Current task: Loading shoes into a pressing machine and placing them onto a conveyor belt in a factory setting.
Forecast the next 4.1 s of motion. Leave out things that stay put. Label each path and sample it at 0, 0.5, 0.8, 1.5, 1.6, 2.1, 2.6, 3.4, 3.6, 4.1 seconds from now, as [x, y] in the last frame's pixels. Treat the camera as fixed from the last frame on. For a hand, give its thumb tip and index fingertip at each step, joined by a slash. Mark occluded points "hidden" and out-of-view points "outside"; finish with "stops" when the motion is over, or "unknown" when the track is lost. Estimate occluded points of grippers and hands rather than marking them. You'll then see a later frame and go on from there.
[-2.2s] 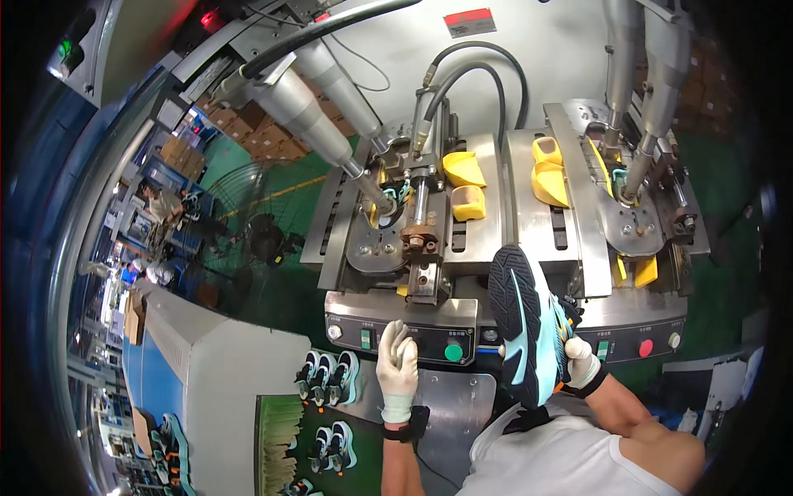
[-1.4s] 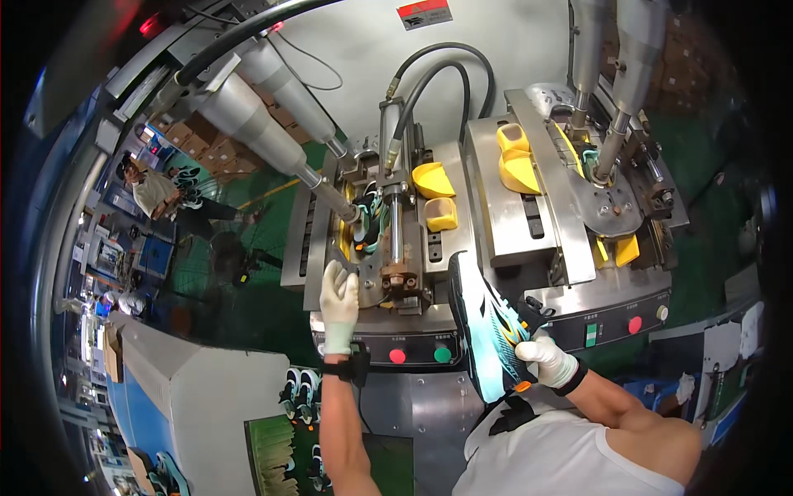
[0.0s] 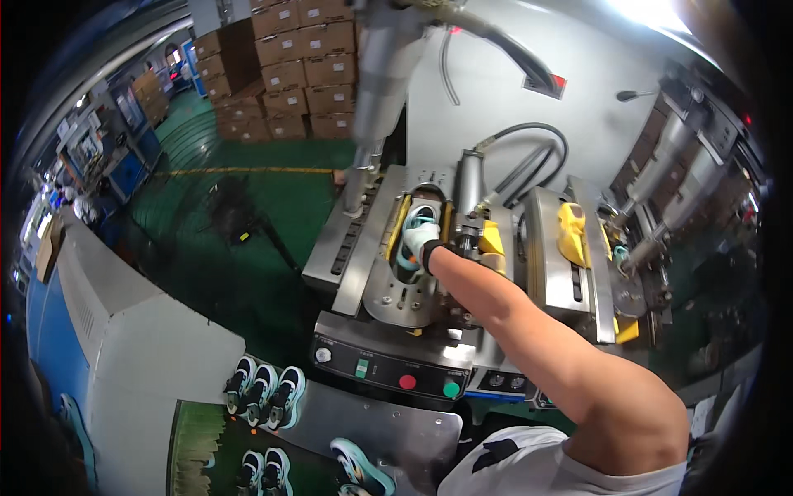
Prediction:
black and turquoise sneaker: [419, 232] [426, 220] [393, 264] [393, 264] [393, 264] [393, 264] [393, 264] hidden hidden hidden
black and turquoise sneaker: [361, 469] [381, 482] outside [389, 493] stops
black and turquoise sneaker: [619, 257] [619, 257] [619, 257] [619, 257] [619, 257] [619, 257] [619, 257] [578, 266] [602, 299] [449, 460]
black and turquoise sneaker: hidden outside outside outside outside outside [616, 432] [676, 364] [674, 325] [581, 268]
left hand: [367, 490]/[350, 485] [406, 494]/outside outside outside outside outside [598, 407]/[617, 381] [568, 259]/[564, 263] [577, 303]/[573, 307] [423, 480]/[408, 468]
right hand: [400, 230]/[405, 232] [405, 220]/[408, 218] [381, 331]/[384, 288] [456, 453]/[450, 427] [449, 466]/[443, 442] outside [597, 440]/[582, 426] [650, 394]/[640, 380] [650, 344]/[642, 336] [568, 262]/[575, 259]

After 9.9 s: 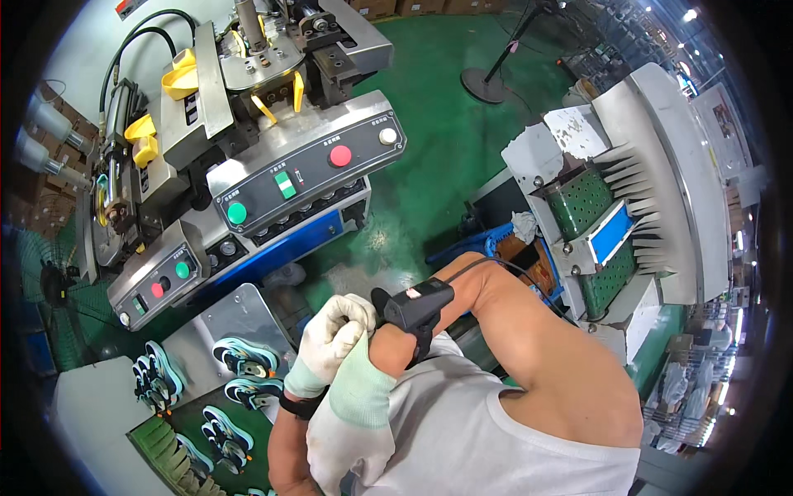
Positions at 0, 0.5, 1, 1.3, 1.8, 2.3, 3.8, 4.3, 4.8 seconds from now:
left hand: [361, 327]/[362, 325] [359, 319]/[405, 285] [382, 304]/[399, 277] [367, 315]/[402, 280] [395, 313]/[397, 288] [386, 326]/[399, 277] [282, 332]/[288, 304] [282, 470]/[282, 466] outside
right hand: [397, 450]/[383, 450] outside [377, 494]/outside [379, 489]/outside outside outside [304, 484]/[285, 481] [409, 281]/[411, 280] [254, 348]/[228, 340]

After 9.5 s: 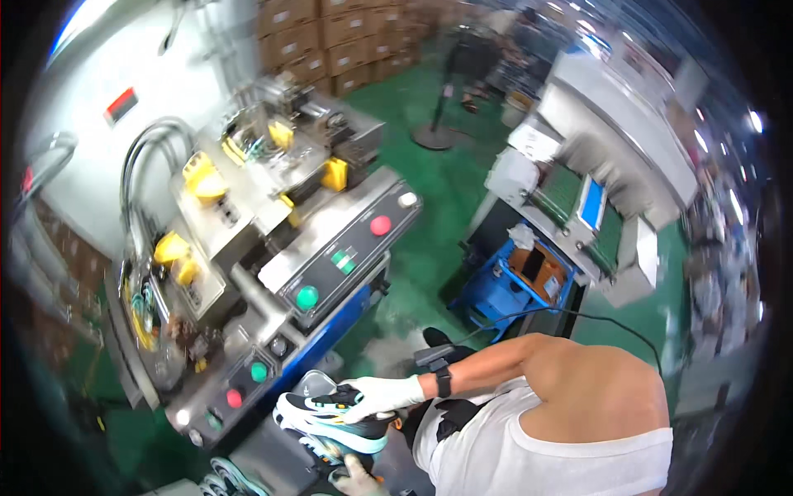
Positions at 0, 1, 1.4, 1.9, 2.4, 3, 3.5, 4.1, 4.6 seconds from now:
black and turquoise sneaker: [143, 308] [143, 308] [143, 308] [143, 308] [143, 308] [143, 308] [145, 304] [208, 435] [347, 458]
black and turquoise sneaker: [332, 453] [584, 163] [590, 167] stops
black and turquoise sneaker: [332, 415] [619, 201] [629, 209] stops
black and turquoise sneaker: outside outside outside outside [340, 491] [248, 352] [278, 292] [146, 315] [164, 295]
left hand: [351, 453]/[352, 460] [577, 176]/[570, 156] [410, 346]/[404, 347] outside outside [166, 361]/[144, 350] [154, 292]/[141, 297] [219, 448]/[205, 456] [362, 448]/[353, 466]
right hand: [345, 423]/[330, 399] [615, 196]/[631, 193] [480, 291]/[477, 283] [406, 341]/[405, 329] [328, 405]/[314, 395] [260, 322]/[239, 337] [282, 270]/[261, 268] [138, 302]/[140, 304] [157, 299]/[164, 292]

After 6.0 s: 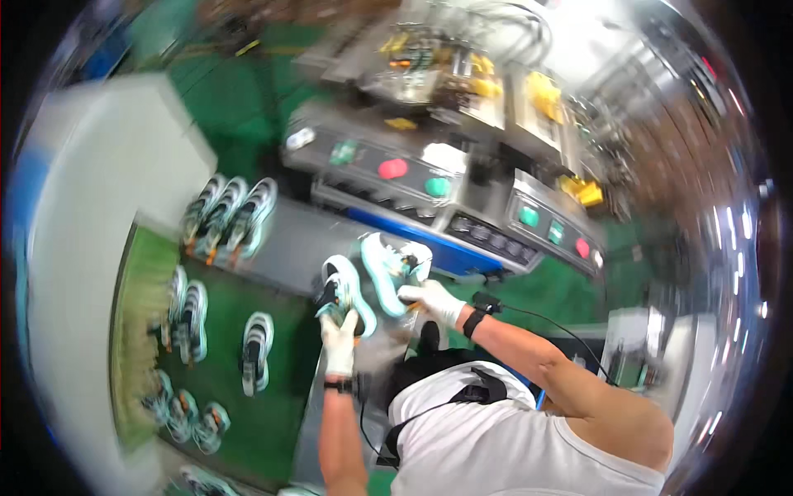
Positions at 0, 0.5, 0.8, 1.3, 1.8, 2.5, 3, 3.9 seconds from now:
black and turquoise sneaker: [344, 295] [597, 340] [645, 373] [653, 374] stops
black and turquoise sneaker: [394, 273] [622, 362] [631, 430] [636, 429] [658, 385] stops
black and turquoise sneaker: [593, 136] [593, 136] [593, 136] [593, 136] [593, 136] [593, 136] [593, 136] [558, 150]
black and turquoise sneaker: [212, 427] [212, 427] [212, 427] [212, 427] [212, 427] [218, 425] [371, 332] [635, 270]
left hand: [354, 312]/[340, 302] [581, 353]/[579, 328] [633, 372]/[638, 358] [630, 382]/[639, 368] [331, 324]/[332, 326] [216, 429]/[212, 427] [399, 336]/[395, 326] [560, 152]/[550, 135]
right hand: [403, 291]/[399, 288] [605, 378]/[598, 371] [616, 426]/[609, 440] [629, 420]/[631, 435] [506, 333]/[506, 323] [437, 302]/[437, 290] [400, 356]/[389, 321] [645, 282]/[628, 269]

